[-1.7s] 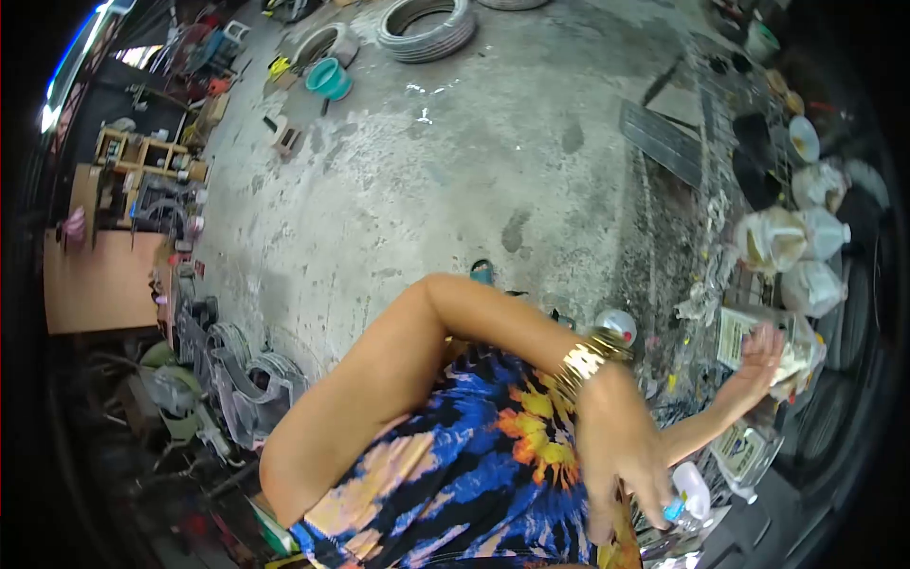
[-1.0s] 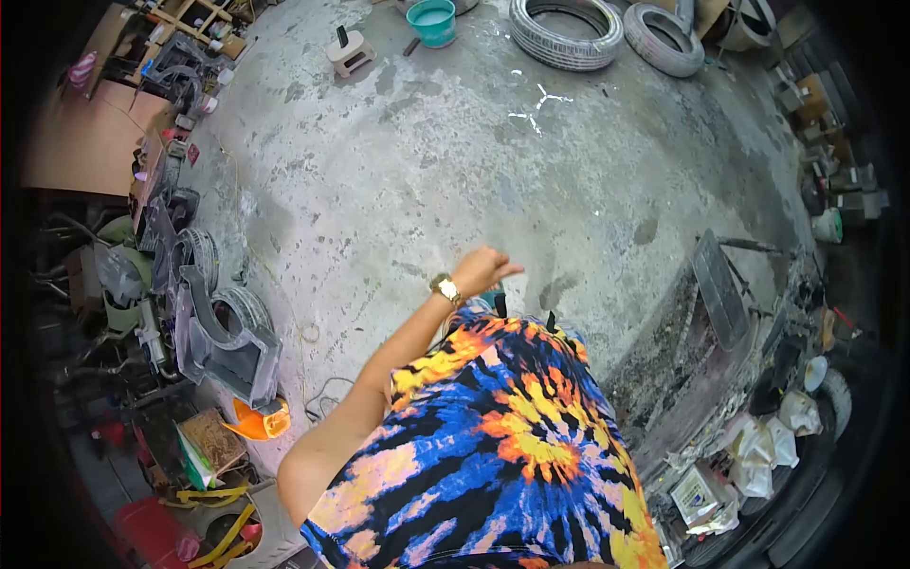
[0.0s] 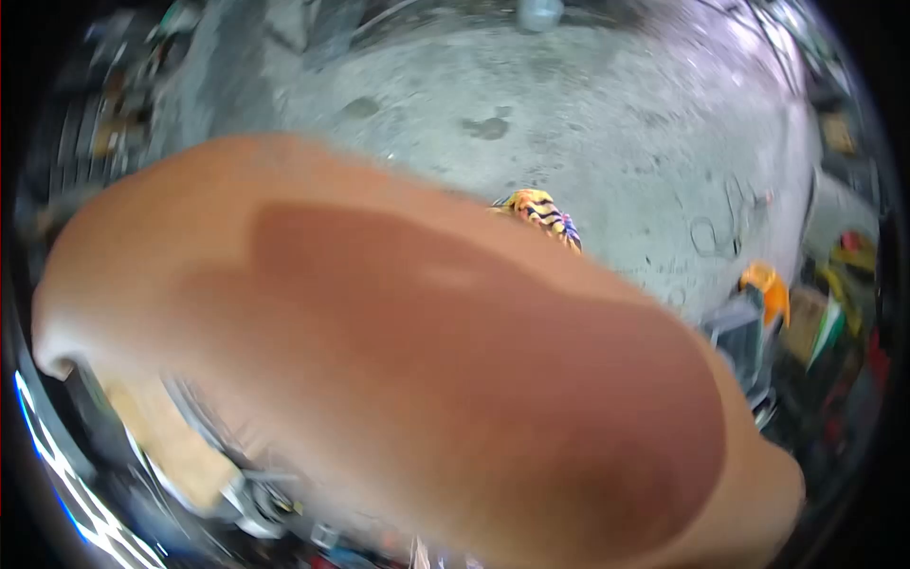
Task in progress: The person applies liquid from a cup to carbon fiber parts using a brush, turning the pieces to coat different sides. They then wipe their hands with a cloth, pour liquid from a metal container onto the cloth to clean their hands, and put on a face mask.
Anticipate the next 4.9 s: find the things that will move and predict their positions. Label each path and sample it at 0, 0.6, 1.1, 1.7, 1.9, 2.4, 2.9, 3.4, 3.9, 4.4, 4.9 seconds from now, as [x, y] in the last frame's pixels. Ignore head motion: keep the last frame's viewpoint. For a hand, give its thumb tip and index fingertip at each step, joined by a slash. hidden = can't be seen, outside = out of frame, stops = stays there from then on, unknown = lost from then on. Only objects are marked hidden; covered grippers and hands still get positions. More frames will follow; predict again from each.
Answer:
blue disposable face mask: hidden hidden hidden hidden hidden hidden [517, 415] [508, 499] [465, 495] [454, 492] [456, 479]
left hand: [388, 380]/[391, 378] [394, 209]/[394, 204] [381, 167]/[387, 156] [387, 125]/[395, 130] [416, 148]/[400, 152] [433, 251]/[421, 239] [485, 444]/[541, 476] [462, 465]/[514, 538] [427, 472]/[483, 547] [418, 474]/[505, 524] [407, 479]/[509, 504]
right hand: [291, 403]/[279, 397] [573, 334]/[563, 332] [502, 291]/[505, 283] [474, 254]/[470, 249] [476, 254]/[470, 249] [491, 322]/[487, 318] [542, 408]/[545, 405] [492, 499]/[502, 481] [437, 493]/[443, 476] [438, 484]/[438, 479] [439, 474]/[439, 469]

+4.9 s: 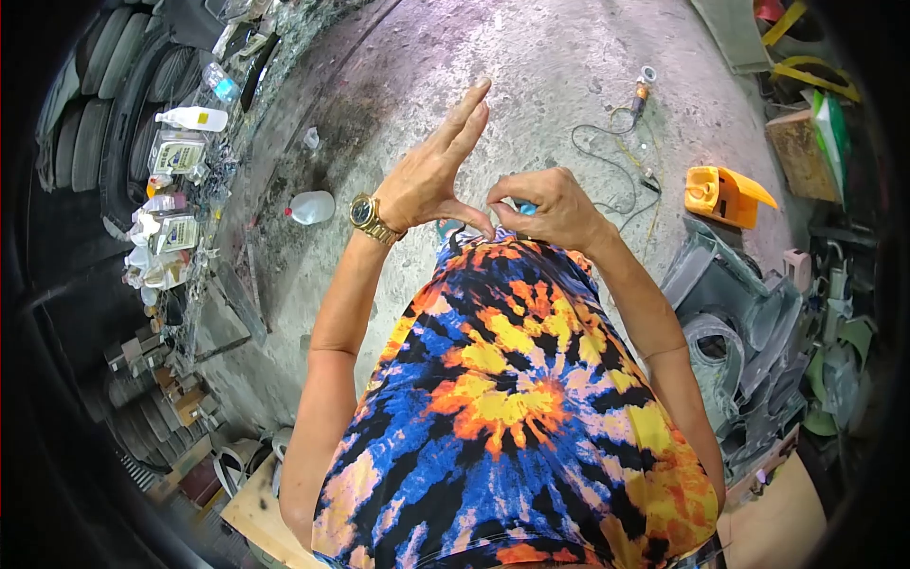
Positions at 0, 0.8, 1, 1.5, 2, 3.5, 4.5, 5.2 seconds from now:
blue disposable face mask: [525, 208] [503, 225] [484, 229] [448, 264] [392, 312] [380, 237] [359, 269] [400, 511]
left hand: [486, 238]/[488, 99] [463, 262]/[428, 218] [451, 261]/[434, 244] [436, 291]/[426, 281] [391, 329]/[393, 326] [395, 286]/[399, 282] [327, 315]/[329, 314] outside
right hand: [504, 210]/[499, 205] [472, 206]/[476, 207] [446, 197]/[441, 213] [425, 228]/[420, 262] [405, 271]/[381, 271] [369, 184]/[377, 191] [350, 205]/[351, 203] [249, 406]/[228, 476]

